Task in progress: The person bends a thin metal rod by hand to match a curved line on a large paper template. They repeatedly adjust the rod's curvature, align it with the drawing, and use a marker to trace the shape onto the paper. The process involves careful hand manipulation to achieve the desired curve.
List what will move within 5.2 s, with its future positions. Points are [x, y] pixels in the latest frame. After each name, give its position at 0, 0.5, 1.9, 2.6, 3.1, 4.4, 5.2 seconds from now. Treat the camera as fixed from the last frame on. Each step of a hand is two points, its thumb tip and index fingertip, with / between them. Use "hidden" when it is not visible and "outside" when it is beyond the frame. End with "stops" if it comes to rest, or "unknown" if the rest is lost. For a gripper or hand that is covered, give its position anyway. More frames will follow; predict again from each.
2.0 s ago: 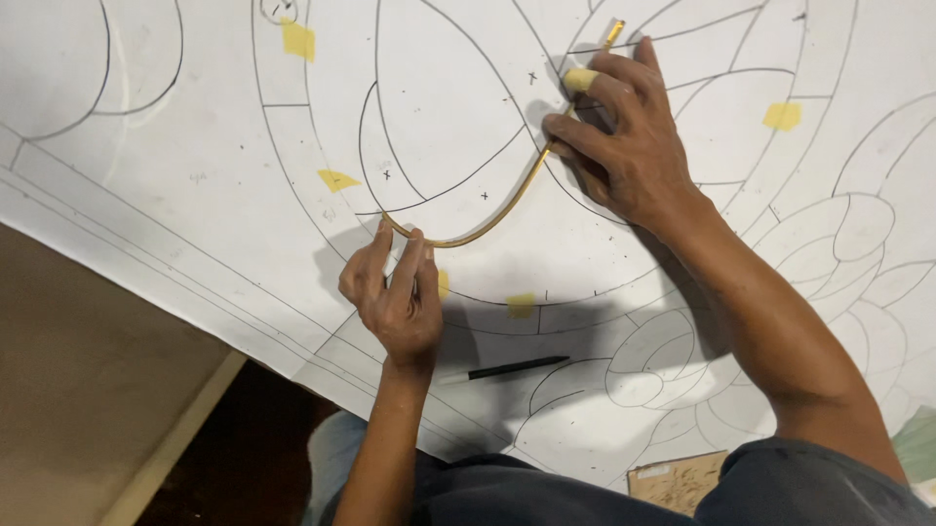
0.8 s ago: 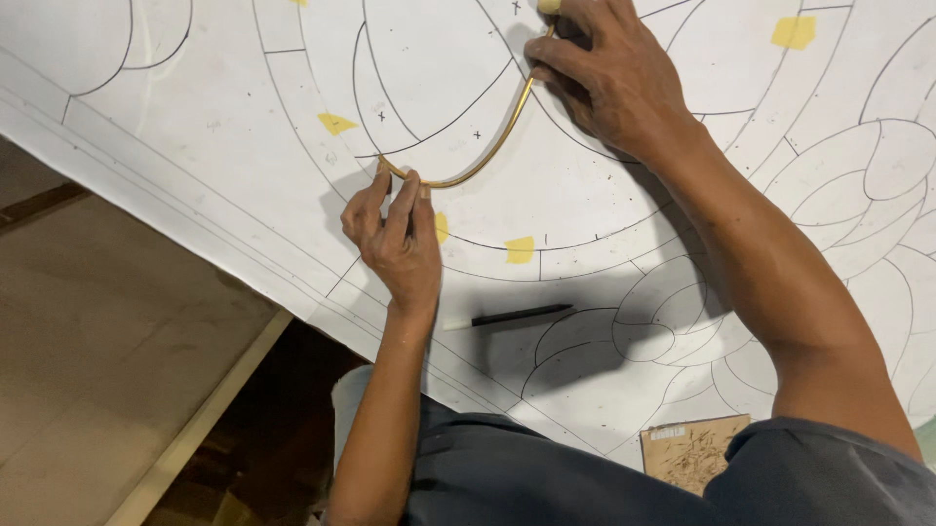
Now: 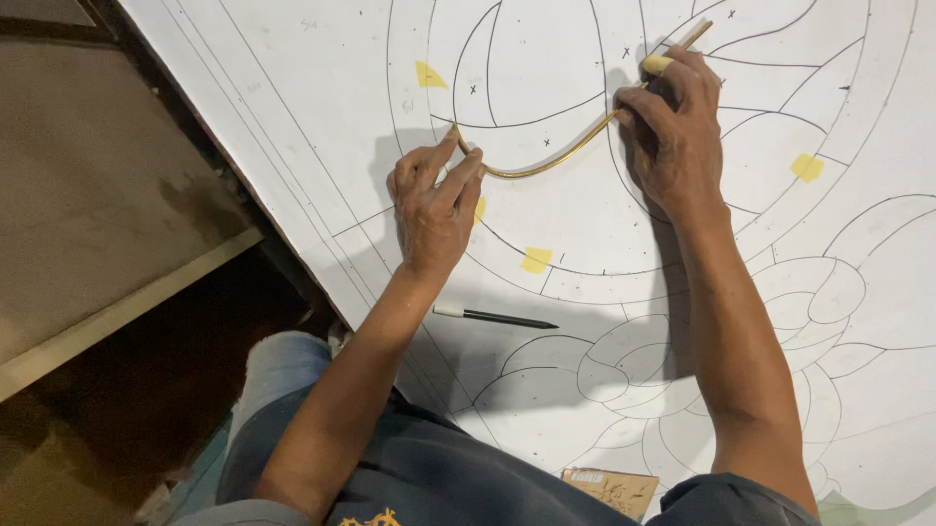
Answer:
thin curved brass rod: [576, 145] [580, 147] [524, 234] [525, 235] [521, 230] [583, 137] [581, 134]
left hand: [477, 165]/[480, 158] [477, 165]/[482, 158] [424, 189]/[451, 207] [427, 187]/[450, 210] [426, 187]/[450, 207] [483, 190]/[484, 161] [481, 193]/[485, 166]
right hand: [622, 108]/[619, 92] [620, 118]/[620, 111] [528, 224]/[533, 229] [530, 215]/[535, 231] [523, 219]/[530, 228] [631, 101]/[662, 52] [618, 97]/[652, 57]

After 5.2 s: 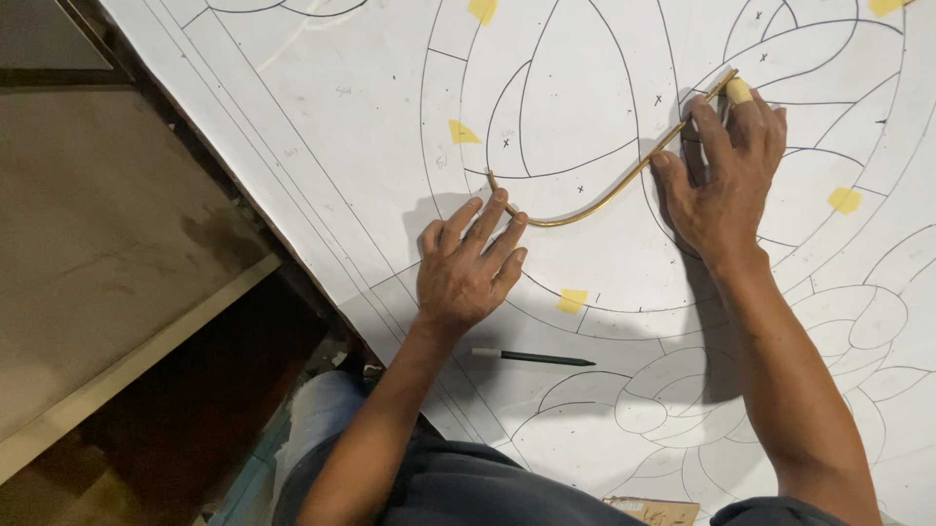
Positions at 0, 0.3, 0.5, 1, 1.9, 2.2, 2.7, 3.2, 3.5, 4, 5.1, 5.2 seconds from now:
left hand: [519, 243]/[524, 219] [521, 246]/[525, 222] [520, 245]/[525, 223] [518, 241]/[525, 218] [518, 244]/[525, 222] [518, 244]/[526, 219] [520, 245]/[526, 220] [521, 245]/[525, 219] [518, 242]/[526, 218] [522, 247]/[528, 222] [586, 221]/[584, 213] [600, 219]/[587, 209]
right hand: [658, 150]/[689, 108] [659, 145]/[688, 92] [660, 147]/[693, 84] [652, 151]/[678, 86] [650, 158]/[675, 105] stops

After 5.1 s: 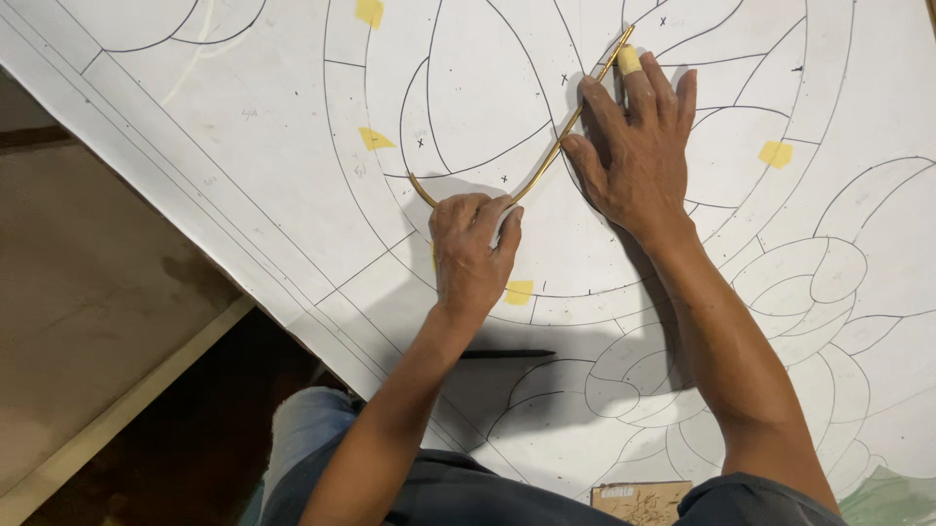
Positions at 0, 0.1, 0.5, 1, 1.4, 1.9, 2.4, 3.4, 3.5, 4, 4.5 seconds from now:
thin curved brass rod: [538, 171] [539, 171] [540, 170] [537, 180] [539, 182] [537, 175] [537, 173] [505, 222] [498, 235] [513, 284] [510, 258]
left hand: [515, 208]/[510, 200] [528, 205]/[512, 196] [528, 191]/[522, 193] [525, 200]/[519, 197] [521, 197]/[518, 198] [510, 193]/[518, 198] [520, 194]/[520, 194] [459, 218]/[443, 186] [453, 233]/[497, 225] [424, 244]/[475, 267] [429, 231]/[479, 246]
right hand: [564, 133]/[585, 81] [565, 134]/[585, 82] [565, 137]/[585, 82] [530, 185]/[546, 165] [531, 182]/[548, 167] [528, 192]/[547, 159] [586, 124]/[589, 94] [550, 228]/[554, 219] [545, 243]/[543, 235] [553, 297]/[570, 290] [555, 262]/[564, 258]

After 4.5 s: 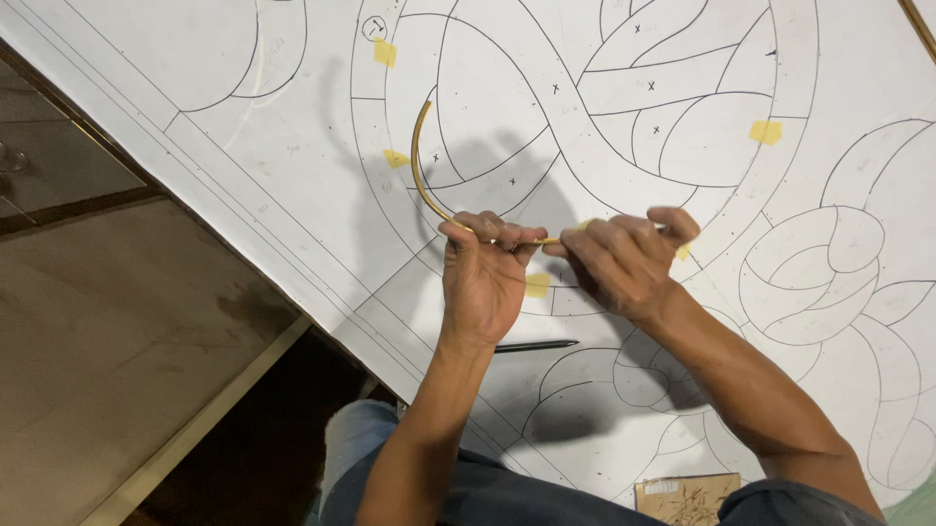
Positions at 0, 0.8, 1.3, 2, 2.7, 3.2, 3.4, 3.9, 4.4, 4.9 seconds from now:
thin curved brass rod: [515, 243] [532, 193] [534, 183] [536, 181] [539, 171] [535, 172] [536, 171] [535, 178] stops
left hand: [442, 225]/[487, 235] [471, 241]/[459, 210] [473, 248]/[465, 223] stops
right hand: [554, 240]/[563, 238] [583, 177]/[586, 149] [587, 142]/[571, 118] [589, 145]/[569, 122] [598, 142]/[568, 113] [587, 134]/[566, 111] [596, 143]/[564, 111] [584, 138]/[559, 115] [580, 136]/[560, 115] [589, 142]/[565, 121]

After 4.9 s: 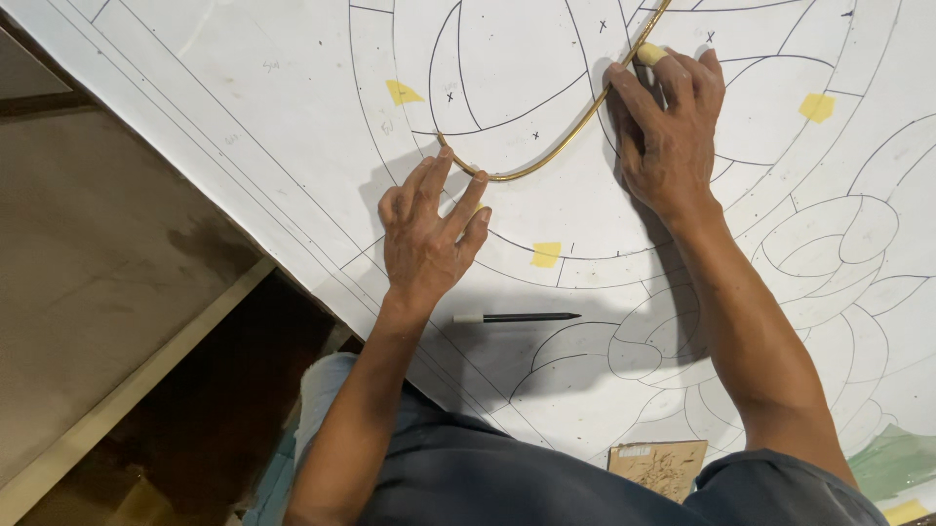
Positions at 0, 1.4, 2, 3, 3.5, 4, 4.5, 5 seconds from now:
thin curved brass rod: [567, 139] [577, 122] [576, 123] [573, 128] [571, 125] [573, 128] [573, 130] [604, 207]
left hand: [484, 204]/[483, 178] [484, 204]/[482, 176] [483, 206]/[477, 179] [483, 209]/[482, 177] [478, 200]/[478, 176] [483, 209]/[484, 178] [423, 200]/[411, 155] [421, 207]/[455, 226]
right hand: [633, 99]/[613, 69] [618, 89]/[609, 70] [627, 102]/[613, 74] [612, 100]/[609, 75] [615, 96]/[609, 76] [523, 194]/[516, 170] [516, 188]/[510, 183] [507, 253]/[514, 247]

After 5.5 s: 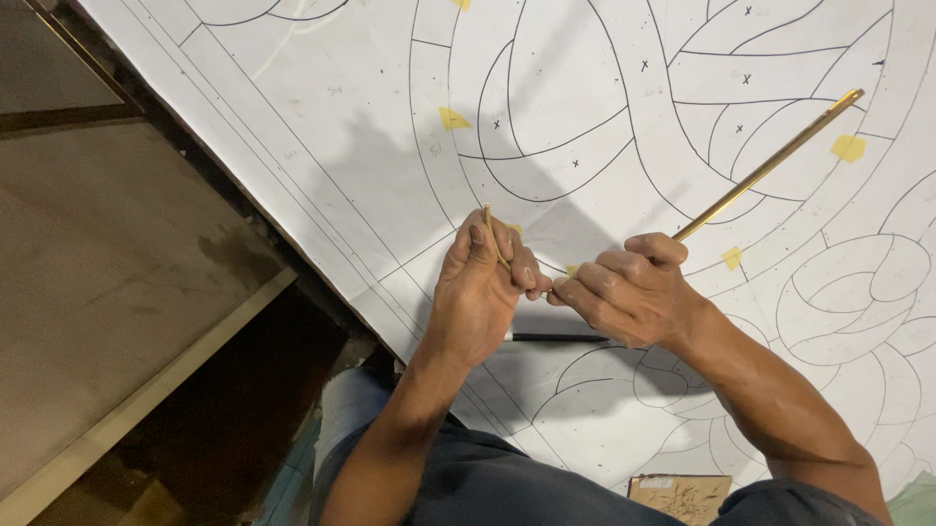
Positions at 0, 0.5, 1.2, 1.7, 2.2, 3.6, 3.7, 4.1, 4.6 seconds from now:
thin curved brass rod: [661, 248] [656, 240] [614, 144] [607, 150] [606, 156] [608, 158] [609, 159] [604, 166] [609, 157]
left hand: [471, 225]/[504, 252] [475, 220]/[506, 246] [512, 230]/[510, 195] [514, 227]/[520, 193] stops
right hand: [547, 289]/[561, 287] [552, 288]/[563, 279] [561, 197]/[561, 193] [619, 152]/[632, 104] [621, 157]/[623, 123] [629, 151]/[625, 119] [665, 140]/[661, 106] [645, 146]/[639, 114] [636, 135]/[637, 115]

